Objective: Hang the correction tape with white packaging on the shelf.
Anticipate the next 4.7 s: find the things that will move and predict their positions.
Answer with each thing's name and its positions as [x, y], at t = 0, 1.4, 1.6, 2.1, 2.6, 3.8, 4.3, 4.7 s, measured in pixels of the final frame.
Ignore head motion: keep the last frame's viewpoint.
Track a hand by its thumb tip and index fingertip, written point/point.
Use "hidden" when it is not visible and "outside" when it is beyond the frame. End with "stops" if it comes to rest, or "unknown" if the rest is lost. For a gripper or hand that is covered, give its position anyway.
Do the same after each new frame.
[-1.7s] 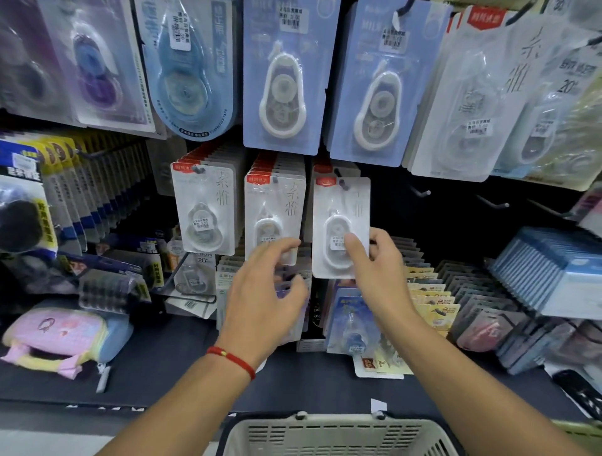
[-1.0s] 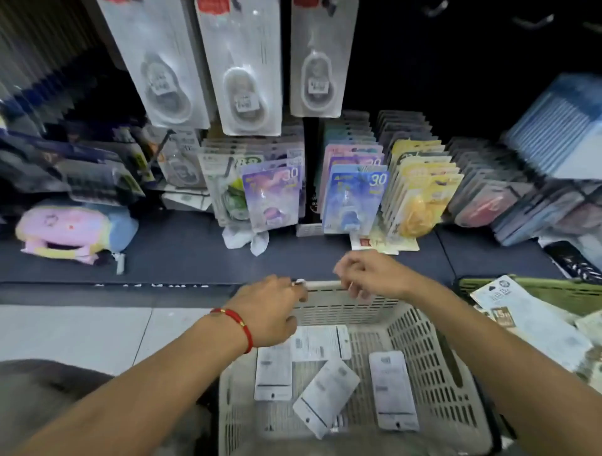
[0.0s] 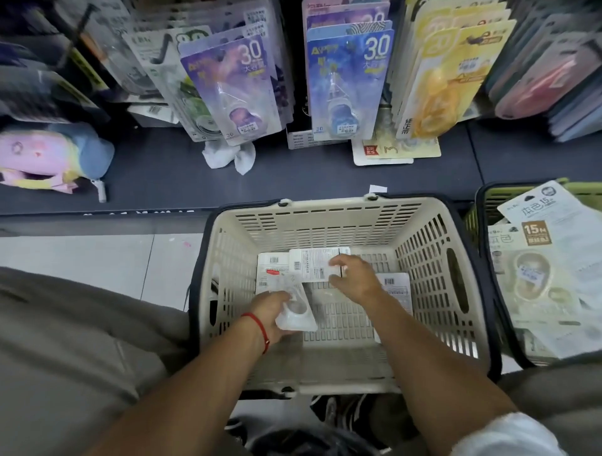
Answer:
white correction tape pack: [271, 266] hidden hidden hidden [275, 286] [310, 137] outside outside
white correction tape pack: [318, 264] [290, 295] [291, 296] hidden hidden [237, 143] outside outside
white correction tape pack: [292, 301] [270, 295] [267, 296] [244, 280] [161, 245] [111, 137] hidden hidden
white correction tape pack: [396, 299] [385, 318] [343, 272] [283, 276] [212, 244] [247, 140] outside outside
left hand: [292, 300]/[294, 291] [298, 304]/[286, 286] [298, 302]/[290, 289] [285, 263]/[300, 269] [218, 247]/[198, 229] [273, 139]/[281, 106] outside outside
right hand: [329, 278]/[327, 262] [379, 291]/[372, 273] [352, 267]/[348, 258] [289, 302]/[282, 297] [282, 295]/[296, 281] [302, 115]/[307, 49] outside outside

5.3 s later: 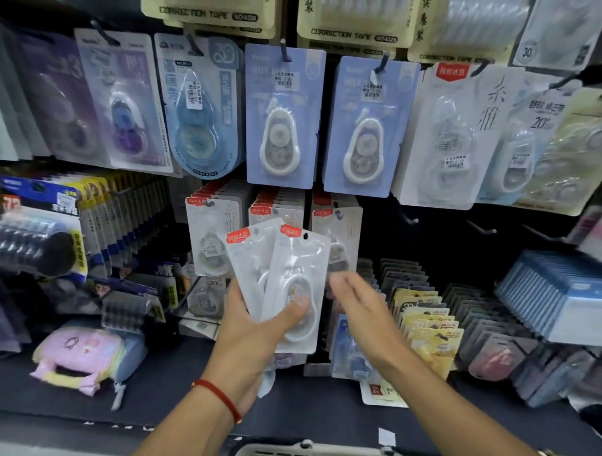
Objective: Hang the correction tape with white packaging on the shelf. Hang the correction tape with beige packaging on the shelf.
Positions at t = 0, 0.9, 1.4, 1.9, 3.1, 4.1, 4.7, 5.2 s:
white correction tape pack: [254, 263] [259, 280] [289, 288] [346, 266] hidden hidden hidden hidden
white correction tape pack: [246, 268] [248, 284] [249, 282] [277, 279] [338, 264] [331, 263] stops
white correction tape pack: [296, 288] [340, 267] [337, 247] hidden hidden hidden hidden hidden
cream shopping basket: [315, 449] [315, 449] [315, 449] [315, 449] [315, 449] [315, 449] outside outside
left hand: [310, 302]/[279, 265] [277, 280]/[259, 271] [303, 291]/[282, 278] [289, 295]/[280, 268] [312, 317]/[305, 274] [288, 323]/[292, 283] outside outside
right hand: [331, 274]/[321, 279] [349, 257]/[355, 249] [311, 294]/[306, 293] [351, 278]/[355, 274] [345, 272]/[346, 274] [334, 322]/[327, 281] outside outside

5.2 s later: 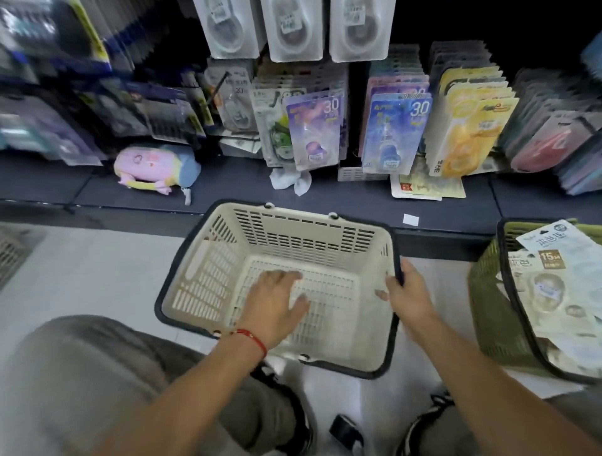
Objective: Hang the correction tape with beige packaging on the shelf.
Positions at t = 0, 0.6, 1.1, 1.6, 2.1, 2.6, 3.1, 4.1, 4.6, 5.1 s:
cream shopping basket: [282, 290] [230, 255] stops
green shopping basket: [546, 301] outside outside [481, 315] [458, 294] [469, 288] stops
beige correction tape pack: hidden hidden hidden [490, 264] [490, 264] [490, 264] [490, 264] [490, 264] [490, 264] [504, 239]
beige correction tape pack: outside outside outside outside outside [596, 263] outside [579, 206] [546, 201] [479, 202]
beige correction tape pack: outside outside outside outside outside [584, 316] outside [551, 170] [571, 185] [524, 183]
beige correction tape pack: [569, 254] [569, 254] [569, 254] [569, 254] [569, 254] [569, 254] [506, 241] [475, 187] [485, 200] [442, 193]
left hand: [306, 294]/[297, 266] [301, 294]/[296, 249] [437, 286]/[425, 277] [367, 278]/[371, 274] [359, 263]/[347, 259] [371, 257]/[332, 249] [442, 251]/[422, 225] [441, 219]/[422, 209] [462, 227]/[429, 219] [412, 218]/[381, 211]
right hand: [385, 279]/[384, 257] [475, 308]/[514, 289] [449, 324]/[449, 290] outside [574, 272]/[575, 290] [490, 284]/[493, 242] [556, 234]/[555, 224] [560, 237]/[556, 236] [480, 230]/[473, 235] [520, 246]/[508, 243]

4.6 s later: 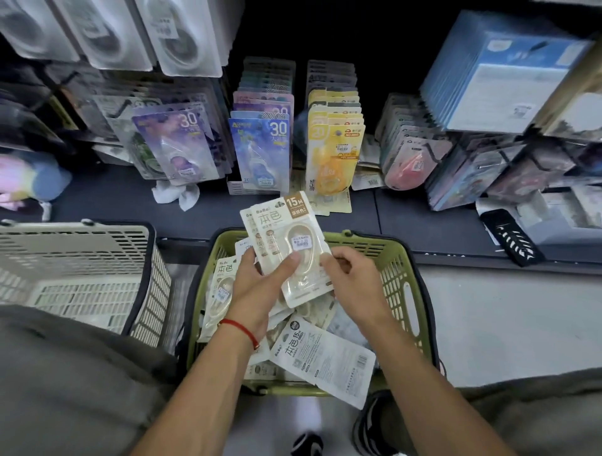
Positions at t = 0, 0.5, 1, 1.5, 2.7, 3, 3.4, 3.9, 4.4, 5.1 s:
beige correction tape pack: [315, 310] [335, 265] [362, 163] outside outside outside outside hidden hidden hidden
beige correction tape pack: [293, 248] [246, 246] [293, 153] outside outside outside outside outside outside hidden
beige correction tape pack: [266, 244] [214, 241] [264, 144] outside outside outside outside outside outside outside
beige correction tape pack: [256, 243] [205, 236] [254, 155] outside outside outside outside outside outside outside
left hand: [300, 253]/[283, 243] [256, 244]/[232, 236] [313, 178]/[285, 151] [185, 52]/outside [234, 38]/[188, 8] [198, 17]/outside outside/[144, 1] outside [201, 29]/[155, 0] [145, 19]/outside
right hand: [327, 253]/[321, 258] [368, 267]/[358, 264] [367, 170]/[360, 174] outside [245, 39]/[262, 21] [244, 32]/[261, 15] [265, 15]/[278, 2] [270, 4]/outside [224, 21]/[237, 25] outside

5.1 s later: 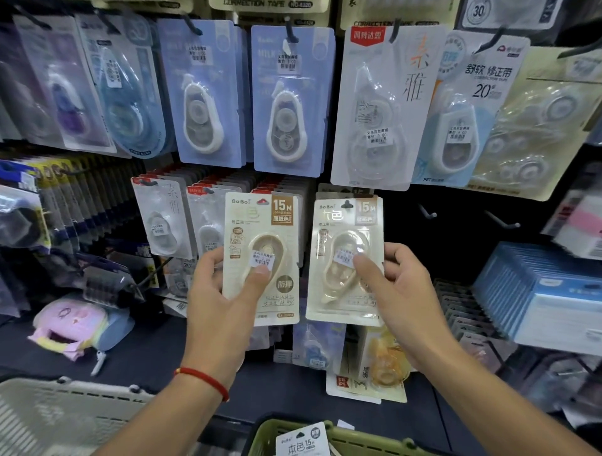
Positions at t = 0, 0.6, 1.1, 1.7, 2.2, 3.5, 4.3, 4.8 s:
beige correction tape pack: [345, 260] [345, 220] [340, 190] [340, 190] hidden hidden hidden hidden
beige correction tape pack: [262, 259] [286, 258] [331, 268] [347, 254] [343, 213] stops
left hand: [263, 266]/[244, 249] [289, 271]/[269, 250] [326, 286]/[307, 244] [299, 292]/[295, 251] [283, 310]/[291, 270] outside outside outside
right hand: [357, 255]/[362, 249] [349, 234]/[363, 240] [345, 288]/[345, 275] [363, 267]/[359, 264] [356, 249]/[361, 251] outside outside outside

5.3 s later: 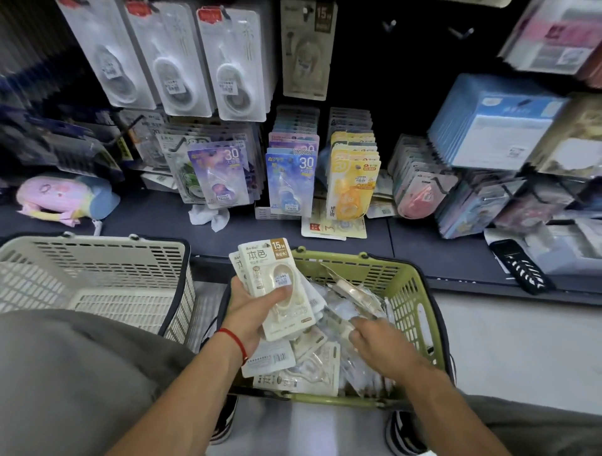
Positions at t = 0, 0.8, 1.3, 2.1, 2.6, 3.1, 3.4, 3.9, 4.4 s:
beige correction tape pack: hidden [330, 142] [311, 66] [307, 57] [297, 1] hidden hidden hidden hidden
beige correction tape pack: [343, 329] [286, 114] [221, 70] [225, 74] [267, 91] [306, 72] [312, 68] [306, 63] [301, 37]
beige correction tape pack: [277, 287] [271, 124] [194, 82] [196, 76] [233, 90] [245, 90] [229, 89] [236, 83] [244, 88]
beige correction tape pack: [246, 277] [251, 113] [166, 67] [174, 68] [215, 79] [206, 76] [179, 76] [188, 67] [200, 77]
left hand: [291, 292]/[265, 275] [313, 125]/[280, 103] [238, 89]/[191, 59] [247, 89]/[197, 65] [283, 105]/[241, 72] [267, 98]/[225, 74] [243, 93]/[197, 71] [252, 89]/[203, 65] [257, 86]/[219, 73]
right hand: [352, 332]/[351, 337] [343, 137]/[339, 137] [324, 66]/[332, 68] [317, 54]/[329, 61] [286, 105]/[291, 100] [309, 91]/[318, 77] [313, 82]/[325, 69] [308, 76]/[318, 84] [306, 90]/[299, 103]

